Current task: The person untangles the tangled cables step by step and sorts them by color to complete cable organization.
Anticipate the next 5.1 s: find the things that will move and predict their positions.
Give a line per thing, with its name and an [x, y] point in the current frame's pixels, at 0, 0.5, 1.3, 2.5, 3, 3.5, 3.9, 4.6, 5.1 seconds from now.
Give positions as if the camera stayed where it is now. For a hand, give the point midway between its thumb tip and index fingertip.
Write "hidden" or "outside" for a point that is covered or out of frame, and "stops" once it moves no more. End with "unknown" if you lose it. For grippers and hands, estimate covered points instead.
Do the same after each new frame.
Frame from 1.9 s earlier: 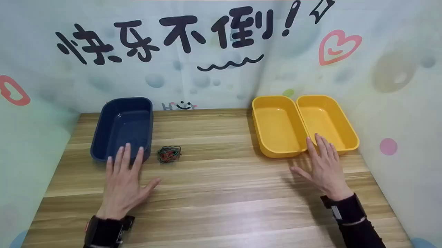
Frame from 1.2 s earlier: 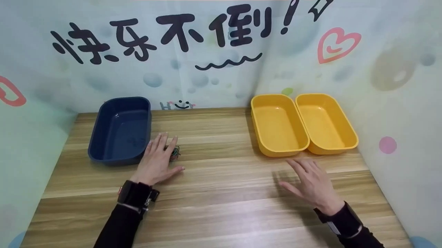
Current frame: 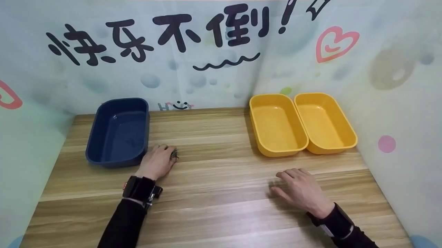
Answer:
tangled bundle of colored wires: [173, 154] [172, 148] [213, 155] [232, 166] [244, 162] [245, 161] [245, 162] [242, 163] [246, 160]
left hand: [175, 149] [175, 142] [220, 144] [242, 156] [230, 149] [226, 149] [229, 155] [228, 159] [224, 157]
right hand: [273, 178] [272, 168] [245, 150] [227, 161] [235, 155] [234, 154] [233, 155] [230, 160] [235, 156]

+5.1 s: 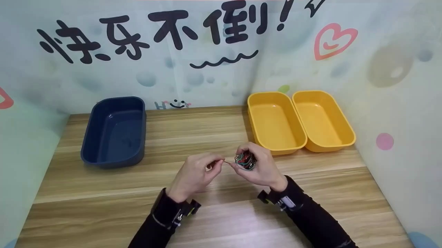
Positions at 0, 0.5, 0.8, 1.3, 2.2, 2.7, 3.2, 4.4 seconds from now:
tangled bundle of colored wires: [245, 160] [247, 157] [248, 155] [255, 146] [255, 147] [249, 155] [243, 162] [239, 168]
thin red wire: [227, 163] [232, 163] [233, 166] [238, 162] [232, 153] [221, 151] [218, 150] [203, 149]
left hand: [223, 157] [228, 161] [230, 165] [233, 161] [215, 155] [197, 148] [194, 142] [172, 132]
right hand: [234, 155] [236, 152] [237, 149] [244, 138] [243, 135] [236, 146] [232, 151] [229, 158]

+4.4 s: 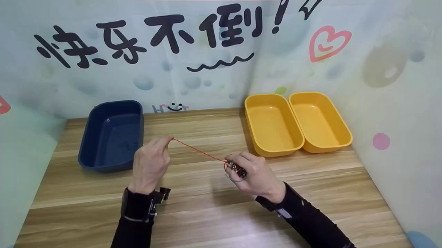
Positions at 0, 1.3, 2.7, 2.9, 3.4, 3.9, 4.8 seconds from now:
tangled bundle of colored wires: [236, 169] [252, 164] [301, 132] [304, 129] [305, 126] [300, 127] [295, 128]
thin red wire: [201, 152] [197, 149] [207, 145] [208, 141] [190, 120] [125, 114] [120, 124]
left hand: [169, 135] [150, 133] [178, 154] [175, 154] [165, 142] [120, 131] [113, 141]
right hand: [226, 160] [241, 156] [287, 124] [291, 120] [293, 116] [288, 117] [284, 119]

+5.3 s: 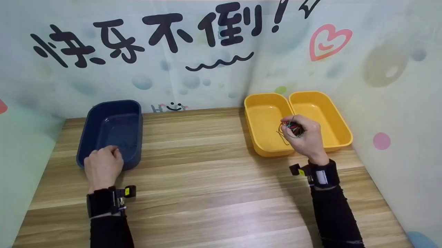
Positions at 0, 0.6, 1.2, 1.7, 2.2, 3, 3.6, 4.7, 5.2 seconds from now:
tangled bundle of colored wires: [293, 129] [292, 129] [291, 129] [286, 131] [274, 137] [245, 164] [238, 168] stops
left hand: [115, 145] [117, 147] [117, 145] [126, 134] [154, 132] [223, 156] [227, 162] [222, 163] [216, 160]
right hand: [281, 120] [280, 120] [279, 120] [274, 119] [265, 123] [234, 149] [226, 155] [228, 154] [226, 160]

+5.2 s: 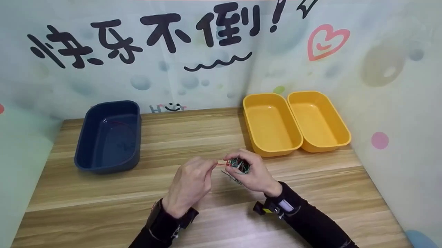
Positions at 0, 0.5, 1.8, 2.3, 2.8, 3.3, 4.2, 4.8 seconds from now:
tangled bundle of colored wires: [239, 166] [242, 161] [252, 151] [246, 157] [240, 166] [237, 169] [234, 170] [233, 171]
thin red wire: [223, 163] [220, 160] [225, 156] [212, 154] [204, 154] [202, 153] [199, 153] [196, 153]
left hand: [215, 161] [206, 159] [205, 161] [187, 153] [178, 144] [172, 141] [168, 139] [166, 137]
right hand: [225, 160] [229, 153] [239, 138] [233, 147] [226, 156] [224, 160] stops

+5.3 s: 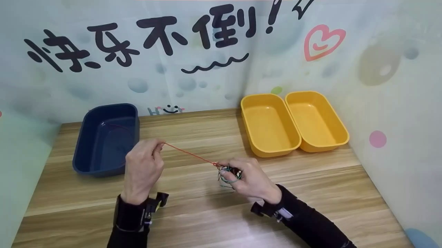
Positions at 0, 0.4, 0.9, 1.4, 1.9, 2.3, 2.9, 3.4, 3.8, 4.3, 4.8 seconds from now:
tangled bundle of colored wires: [229, 174] [230, 175] [230, 175] [242, 168] [254, 157] [259, 150] [262, 145] stops
thin red wire: [192, 154] [188, 154] [183, 153] [158, 132] [140, 116] [115, 110] [98, 122] [106, 137] [118, 146] stops
left hand: [161, 139] [154, 138] [145, 137] [109, 133] [107, 132] [81, 134] [69, 142] [89, 146] [95, 147] [95, 151] [96, 154]
right hand: [219, 165] [219, 165] [220, 166] [232, 158] [241, 145] [246, 138] [251, 133] stops

